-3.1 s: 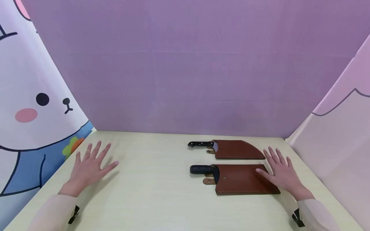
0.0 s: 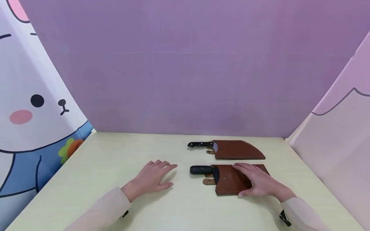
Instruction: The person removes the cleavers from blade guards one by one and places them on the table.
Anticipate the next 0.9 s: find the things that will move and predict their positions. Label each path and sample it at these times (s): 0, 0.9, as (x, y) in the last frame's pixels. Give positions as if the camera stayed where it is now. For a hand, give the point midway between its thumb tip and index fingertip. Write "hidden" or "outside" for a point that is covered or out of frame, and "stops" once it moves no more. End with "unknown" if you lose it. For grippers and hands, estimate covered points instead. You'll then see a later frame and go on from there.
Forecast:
left hand: (174, 175) (192, 172)

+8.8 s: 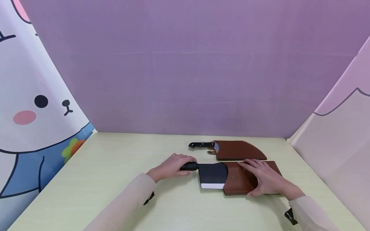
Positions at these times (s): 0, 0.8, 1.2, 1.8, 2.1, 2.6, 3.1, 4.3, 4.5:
large cleaver with black blade: (208, 175) (206, 175) (205, 176) (203, 176) (202, 176) (201, 176) (199, 176) (187, 176) (183, 176)
rectangular brown leather blade guard: (251, 178) (253, 179) (254, 179) (256, 179) (258, 179) stops
left hand: (193, 168) (189, 168) (187, 168) (183, 169) (182, 169) (181, 169) (178, 169) (166, 169) (162, 169)
right hand: (242, 179) (244, 180) (245, 180) (247, 180) (248, 180) stops

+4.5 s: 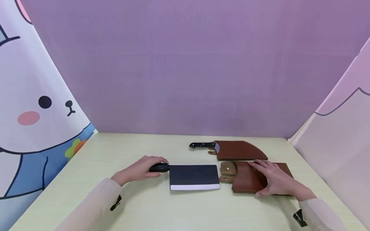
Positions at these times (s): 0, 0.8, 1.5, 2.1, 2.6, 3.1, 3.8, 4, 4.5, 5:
large cleaver with black blade: (184, 176) (173, 178) (168, 178) (169, 180) (169, 180) (169, 180) stops
rectangular brown leather blade guard: (260, 178) (254, 179) (250, 180) stops
left hand: (164, 169) (152, 172) (148, 172) (147, 175) (147, 176) (147, 176) (161, 168) (168, 166) (182, 159) (192, 152)
right hand: (250, 179) (245, 180) (241, 182) (241, 182) (241, 183) (242, 183) (240, 173) (239, 169) (236, 161) (236, 156)

